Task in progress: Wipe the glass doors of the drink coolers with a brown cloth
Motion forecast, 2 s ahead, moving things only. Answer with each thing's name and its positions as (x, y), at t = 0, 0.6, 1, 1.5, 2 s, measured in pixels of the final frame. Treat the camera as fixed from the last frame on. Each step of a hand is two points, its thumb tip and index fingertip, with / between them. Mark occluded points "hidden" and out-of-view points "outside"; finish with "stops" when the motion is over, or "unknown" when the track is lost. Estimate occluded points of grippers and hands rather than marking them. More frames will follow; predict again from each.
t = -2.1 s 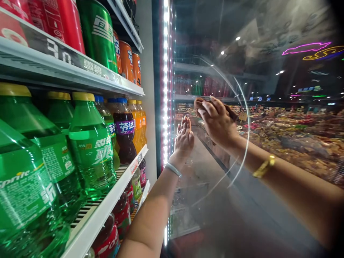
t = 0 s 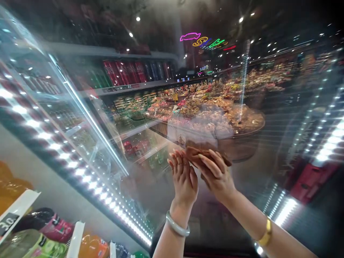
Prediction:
brown cloth: (205, 157) (250, 151) (285, 153) (281, 169) (282, 167)
left hand: (190, 170)/(185, 154) (237, 162)/(237, 144) (280, 170)/(278, 147) (279, 188)/(274, 167) (273, 184)/(273, 165)
right hand: (204, 167)/(194, 160) (250, 164)/(246, 155) (275, 166)/(281, 156) (269, 187)/(271, 181) (269, 186)/(268, 175)

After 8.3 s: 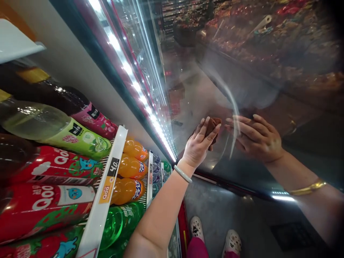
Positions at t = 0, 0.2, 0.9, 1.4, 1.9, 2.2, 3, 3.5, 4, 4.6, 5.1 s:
brown cloth: (213, 130) (212, 127) (188, 123) (188, 128) (198, 140) (198, 140) (218, 147) (227, 143) (237, 144) (258, 152) (266, 151)
left hand: (207, 140)/(219, 127) (206, 136)/(218, 123) (193, 129)/(191, 119) (191, 134)/(189, 125) (201, 143)/(202, 137) (203, 141)/(203, 139) (215, 147)/(222, 150) (229, 142)/(242, 144) (238, 140)/(258, 148) (255, 152)/(280, 162) (265, 153)/(292, 161)
right hand: (231, 136)/(224, 130) (232, 129)/(224, 123) (204, 126)/(202, 115) (201, 133)/(196, 124) (210, 142)/(205, 134) (214, 140)/(212, 135) (223, 146)/(220, 145) (254, 141)/(260, 143) (253, 142)/(261, 148) (270, 148)/(277, 150) (281, 149)/(289, 154)

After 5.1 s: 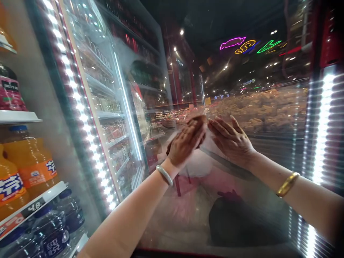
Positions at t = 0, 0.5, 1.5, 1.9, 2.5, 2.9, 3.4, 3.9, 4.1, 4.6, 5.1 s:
brown cloth: (191, 132) (203, 131) (207, 128) (223, 123) (222, 133) (246, 128) (256, 120) (255, 127) (278, 119) (262, 139) (274, 152)
left hand: (200, 141)/(211, 127) (191, 127)/(196, 110) (199, 130)/(198, 113) (209, 134)/(208, 117) (213, 133)/(213, 116) (213, 133)/(214, 115) (212, 133)/(213, 115) (212, 133)/(213, 116) (212, 132)/(214, 116) (212, 133)/(213, 115) (232, 167)/(235, 152)
right hand: (216, 137)/(209, 126) (197, 141)/(207, 118) (213, 137)/(207, 133) (222, 134)/(217, 130) (228, 140)/(221, 137) (246, 136)/(241, 134) (256, 132)/(252, 126) (262, 135)/(254, 131) (273, 130)/(269, 123) (267, 147)/(259, 144) (275, 161)/(267, 158)

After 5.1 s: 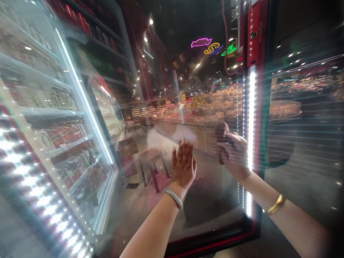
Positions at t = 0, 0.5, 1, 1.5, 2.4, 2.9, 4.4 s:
brown cloth: (222, 140) (212, 152) (209, 154) (184, 162) (159, 164) (150, 171) (95, 173)
left hand: (193, 158)/(192, 145) (194, 159)/(193, 145) (190, 163)/(188, 148) (179, 166)/(173, 150) (153, 175)/(148, 160) (144, 179)/(137, 164) (93, 204)/(82, 187)
right hand: (223, 148)/(218, 146) (217, 158)/(209, 152) (209, 161)/(212, 147) (189, 169)/(182, 158) (164, 173)/(159, 163) (154, 179)/(145, 170) (96, 190)/(82, 184)

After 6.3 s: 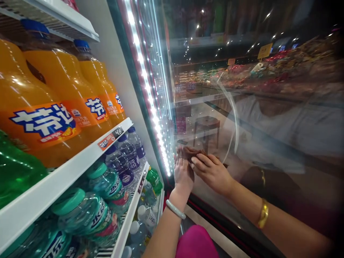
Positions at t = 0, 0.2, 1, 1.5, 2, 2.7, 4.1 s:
brown cloth: (193, 156) (211, 147) (287, 186) outside outside outside outside
left hand: (188, 165)/(187, 149) (192, 169)/(191, 151) (229, 184)/(229, 164) (289, 205)/(297, 180) (299, 202)/(294, 176) outside (339, 207)/outside
right hand: (199, 167)/(193, 164) (211, 164)/(206, 160) (271, 196)/(271, 198) (327, 220)/(333, 228) outside outside outside

